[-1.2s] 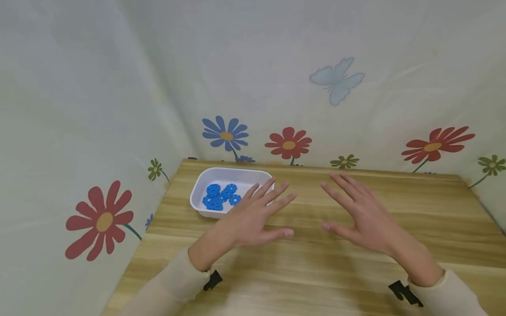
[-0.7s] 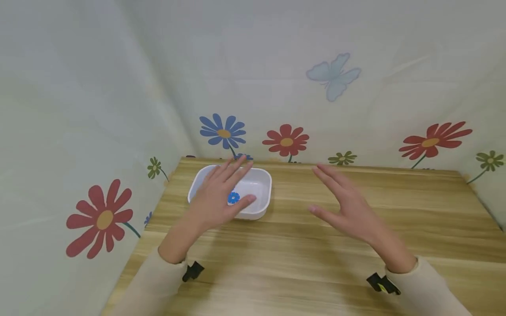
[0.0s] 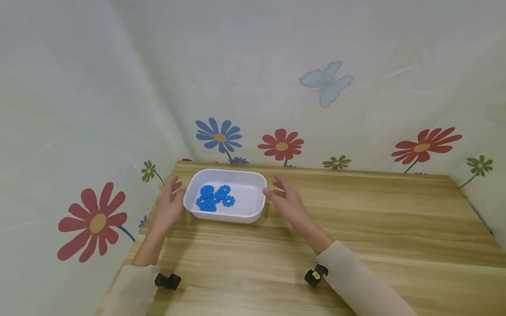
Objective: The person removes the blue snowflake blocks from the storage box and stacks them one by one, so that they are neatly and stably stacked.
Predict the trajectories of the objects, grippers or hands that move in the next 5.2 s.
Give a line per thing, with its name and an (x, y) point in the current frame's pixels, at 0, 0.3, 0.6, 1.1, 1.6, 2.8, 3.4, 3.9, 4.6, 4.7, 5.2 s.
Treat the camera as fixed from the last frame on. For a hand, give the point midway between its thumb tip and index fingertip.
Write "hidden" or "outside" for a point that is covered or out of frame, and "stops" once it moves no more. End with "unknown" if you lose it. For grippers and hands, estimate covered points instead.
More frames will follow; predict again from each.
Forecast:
white plastic storage box: (225, 196) (226, 195) (227, 195) (267, 192) (287, 203) stops
blue snowflake block: (229, 201) (229, 202) (230, 202) (266, 199) (285, 209) (285, 207) (286, 208) (285, 209) stops
blue snowflake block: (221, 193) (221, 194) (223, 193) (257, 191) (275, 200) stops
blue snowflake block: (225, 189) (225, 189) (226, 189) (260, 186) (278, 196) stops
left hand: (177, 180) (184, 186) (187, 188) (223, 188) (244, 196) (246, 188) stops
right hand: (264, 182) (258, 191) (261, 193) (301, 190) (321, 202) (279, 204) (280, 207) (280, 210) stops

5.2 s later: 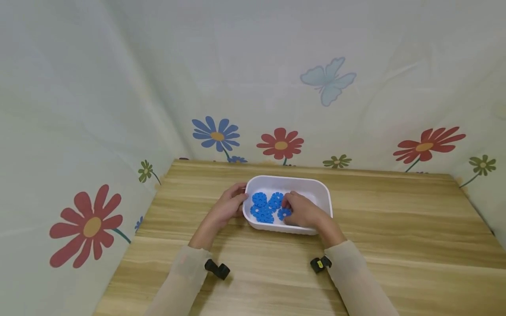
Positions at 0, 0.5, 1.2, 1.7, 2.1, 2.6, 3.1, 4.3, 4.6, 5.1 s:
blue snowflake block: (285, 213) (284, 213) (285, 211) (286, 212) (284, 209) (318, 186) (358, 202) (352, 216) stops
right hand: (278, 212) (278, 213) (278, 211) (277, 212) (278, 205) (314, 180) (352, 195) (345, 199) (321, 188) (277, 195)

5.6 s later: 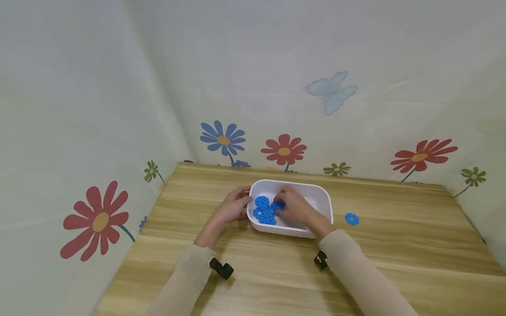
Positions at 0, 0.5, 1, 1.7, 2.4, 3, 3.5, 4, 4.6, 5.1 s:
blue snowflake block: (277, 205) (277, 206) (278, 204) (312, 193) (354, 211) (353, 215) stops
right hand: (269, 205) (269, 206) (270, 204) (304, 193) (344, 211) (343, 215) stops

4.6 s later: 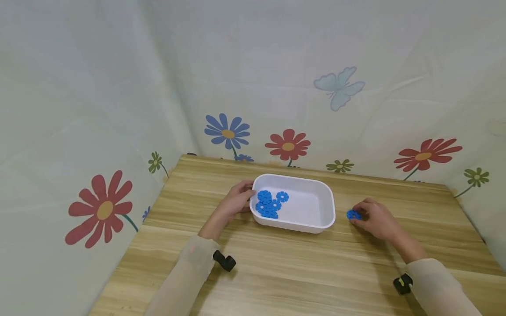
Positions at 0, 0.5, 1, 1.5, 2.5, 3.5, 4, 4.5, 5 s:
right hand: (343, 214) (343, 214) (346, 208) (327, 197) (275, 195) (276, 198) (277, 199) stops

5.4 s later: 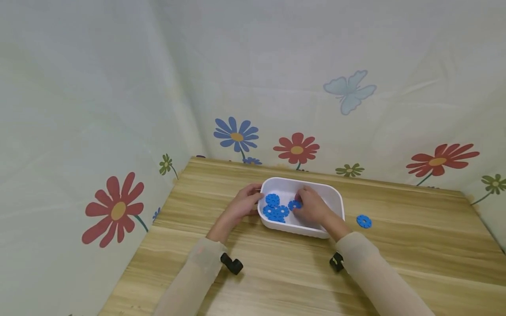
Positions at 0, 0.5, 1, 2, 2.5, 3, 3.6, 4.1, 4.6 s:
blue snowflake block: (295, 205) (295, 206) (299, 208) (315, 198) (329, 195) (349, 196) (365, 217) stops
right hand: (288, 204) (288, 204) (292, 206) (309, 199) (323, 195) (343, 196) (357, 215) stops

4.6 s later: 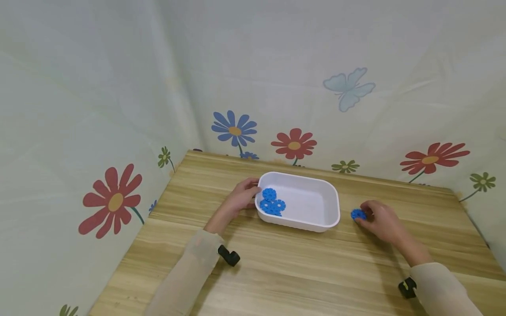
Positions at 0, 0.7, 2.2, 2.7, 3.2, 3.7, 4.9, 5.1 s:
right hand: (350, 212) (348, 214) (288, 200) (275, 201) stops

